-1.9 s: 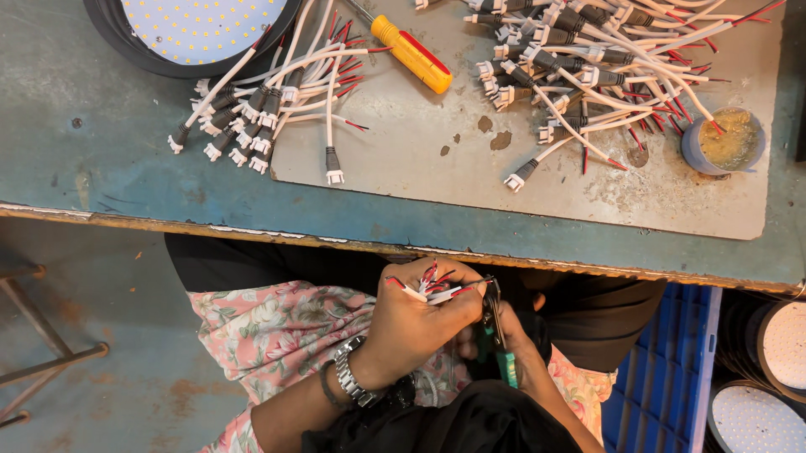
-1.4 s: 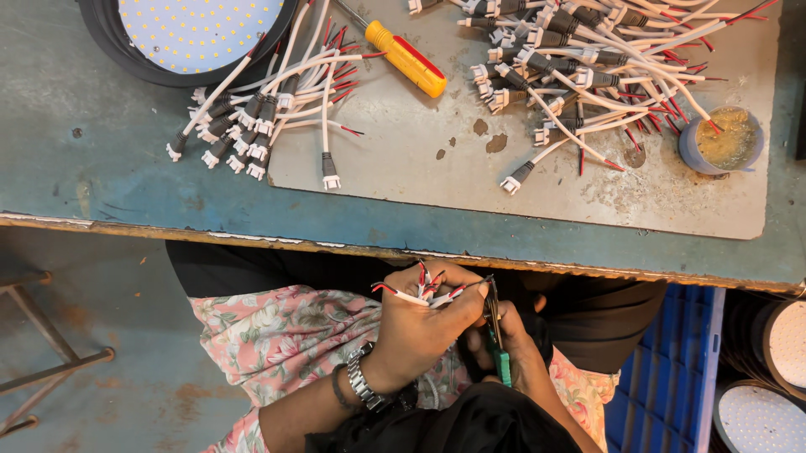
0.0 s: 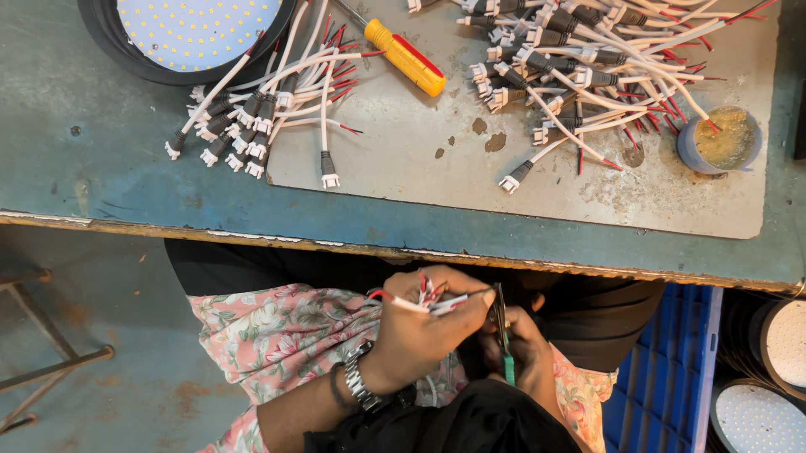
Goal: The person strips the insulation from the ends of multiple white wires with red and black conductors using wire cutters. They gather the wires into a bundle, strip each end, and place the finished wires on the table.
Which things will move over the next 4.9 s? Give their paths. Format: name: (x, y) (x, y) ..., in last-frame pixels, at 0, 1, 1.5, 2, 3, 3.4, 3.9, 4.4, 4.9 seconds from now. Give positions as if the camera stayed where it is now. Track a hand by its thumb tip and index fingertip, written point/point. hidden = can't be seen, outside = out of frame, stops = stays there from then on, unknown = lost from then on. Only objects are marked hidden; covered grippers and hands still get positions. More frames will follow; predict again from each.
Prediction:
green-handled wire cutters: (502, 333) (520, 345) (511, 342) (508, 335) (603, 300) (533, 316) (511, 321) stops
bundle of white wires: (427, 301) (430, 310) (447, 323) (440, 313) (409, 265) (448, 271) (449, 290) (445, 297) (441, 297)
left hand: (485, 302)/(488, 299) (469, 311)/(469, 297) (480, 322)/(482, 299) (479, 321)/(480, 302) (465, 266)/(465, 267) (478, 276)/(474, 256) (495, 291)/(498, 287) (494, 296)/(493, 292) (489, 295)/(491, 292)
right hand: (496, 365)/(488, 330) (534, 334)/(500, 344) (485, 345)/(473, 308) (492, 320)/(487, 313) (571, 381)/(569, 298) (518, 390)/(502, 305) (494, 389)/(484, 296) (501, 385)/(492, 291) (491, 379)/(493, 287)

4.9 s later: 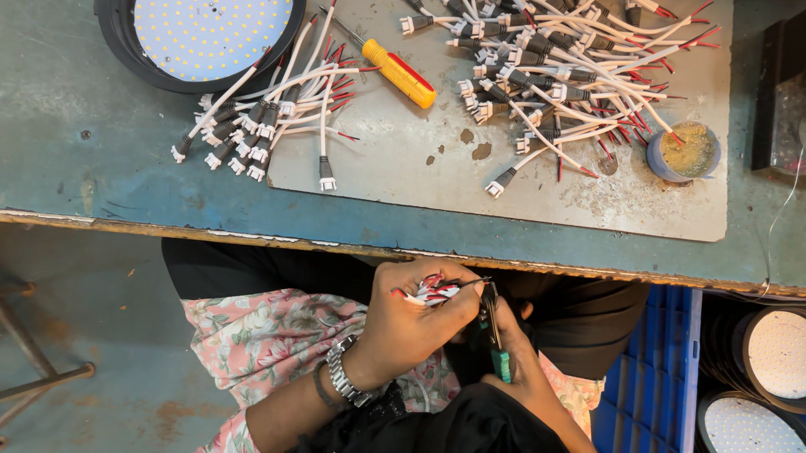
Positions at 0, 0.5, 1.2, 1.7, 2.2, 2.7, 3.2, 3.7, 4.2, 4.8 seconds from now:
green-handled wire cutters: (494, 327) (492, 325) (518, 366) (549, 342) (508, 345) (501, 335) (506, 339) (636, 339) (503, 353) (509, 333)
bundle of white wires: (431, 293) (437, 296) (442, 348) (426, 311) (454, 319) (451, 318) (452, 323) (426, 295) (448, 291) (433, 262)
left hand: (476, 291)/(478, 288) (477, 292)/(478, 287) (501, 337)/(498, 327) (471, 313)/(471, 305) (478, 313)/(477, 290) (479, 298)/(473, 286) (481, 304)/(478, 295) (461, 291)/(459, 281) (467, 293)/(466, 269) (445, 266)/(456, 278)
right hand: (479, 380)/(481, 291) (483, 368)/(476, 311) (556, 381)/(502, 350) (550, 404)/(521, 339) (490, 391)/(497, 315) (479, 373)/(485, 305) (491, 369)/(489, 332) (628, 372)/(611, 323) (470, 396)/(474, 352) (487, 388)/(477, 324)

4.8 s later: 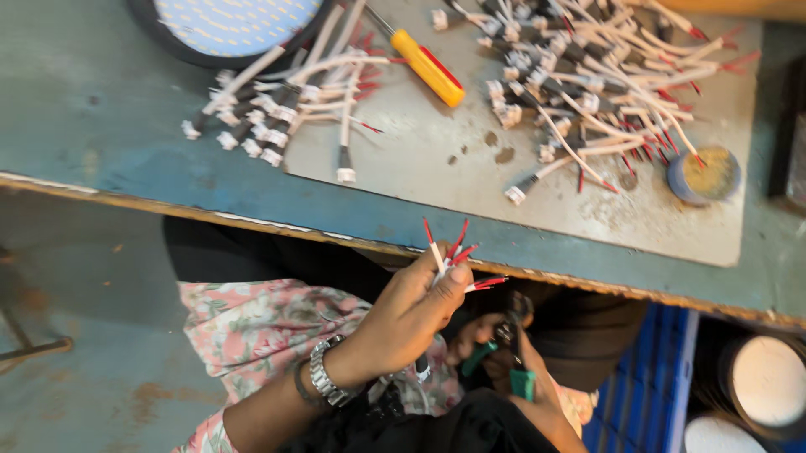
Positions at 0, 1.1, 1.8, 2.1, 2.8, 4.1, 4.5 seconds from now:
green-handled wire cutters: (513, 342) (551, 323) (540, 318) (526, 291) (548, 324) (547, 377) (503, 326)
bundle of white wires: (447, 266) hidden hidden outside (521, 254) (435, 305) (393, 279)
right hand: (487, 396)/(480, 330) (537, 378)/(536, 314) (541, 334)/(507, 290) (530, 308)/(488, 269) (547, 320)/(518, 305) (504, 419)/(513, 352) (481, 382)/(475, 309)

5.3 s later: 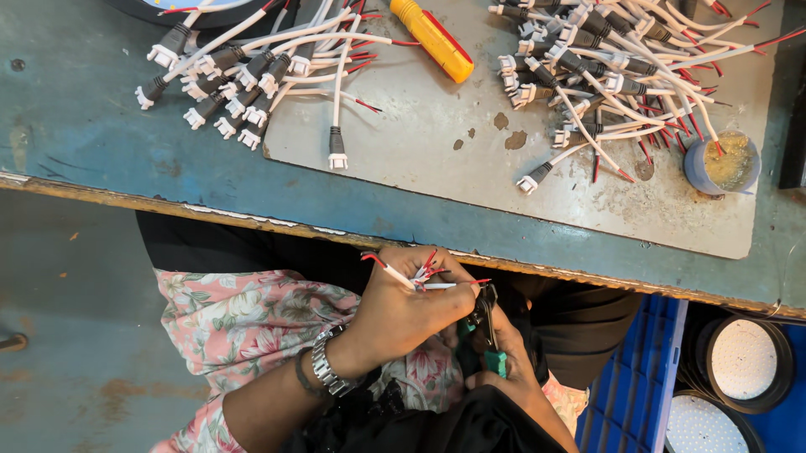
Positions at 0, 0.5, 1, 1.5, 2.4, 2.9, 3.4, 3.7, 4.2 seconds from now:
green-handled wire cutters: (485, 327) (487, 329) (650, 397) (492, 339) (483, 336) (493, 359) (623, 346) (567, 324) (498, 339)
bundle of white wires: (417, 279) (420, 283) (220, 334) (424, 301) (437, 316) (436, 358) (391, 312) (406, 293) (461, 291)
left hand: (473, 291)/(471, 297) (472, 295)/(474, 297) (454, 344)/(448, 343) (464, 299)/(461, 291) (460, 316)/(466, 306) (469, 367)/(477, 345) (445, 314)/(444, 316) (461, 300)/(457, 303) (483, 297)/(479, 296)
right hand: (471, 383)/(459, 294) (474, 374)/(473, 325) (632, 396)/(617, 349) (492, 333)/(462, 330) (477, 372)/(463, 318) (500, 375)/(477, 355) (600, 392)/(612, 325) (547, 355)/(540, 296) (484, 370)/(467, 335)

